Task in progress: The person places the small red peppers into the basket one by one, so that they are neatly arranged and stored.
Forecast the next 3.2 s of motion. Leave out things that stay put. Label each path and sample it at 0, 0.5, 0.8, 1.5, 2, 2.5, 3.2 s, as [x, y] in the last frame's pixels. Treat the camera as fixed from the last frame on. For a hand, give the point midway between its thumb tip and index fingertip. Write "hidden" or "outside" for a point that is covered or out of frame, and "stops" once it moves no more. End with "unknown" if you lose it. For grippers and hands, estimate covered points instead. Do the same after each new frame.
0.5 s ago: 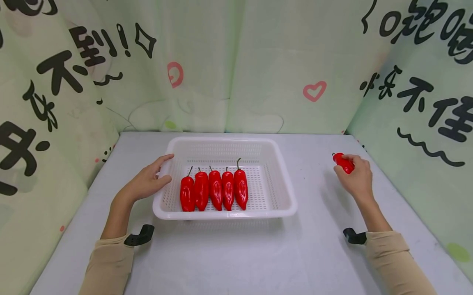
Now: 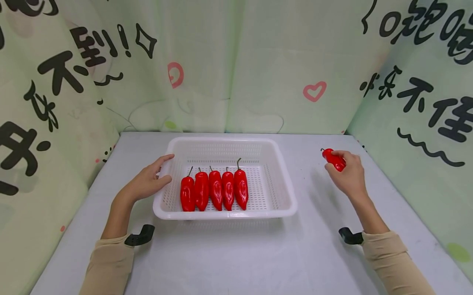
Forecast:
small red pepper: [335, 161] [325, 159] [317, 159] [295, 160] [278, 166] [254, 188] [254, 188]
right hand: [335, 159] [325, 159] [318, 160] [295, 161] [279, 167] [273, 169] [278, 169]

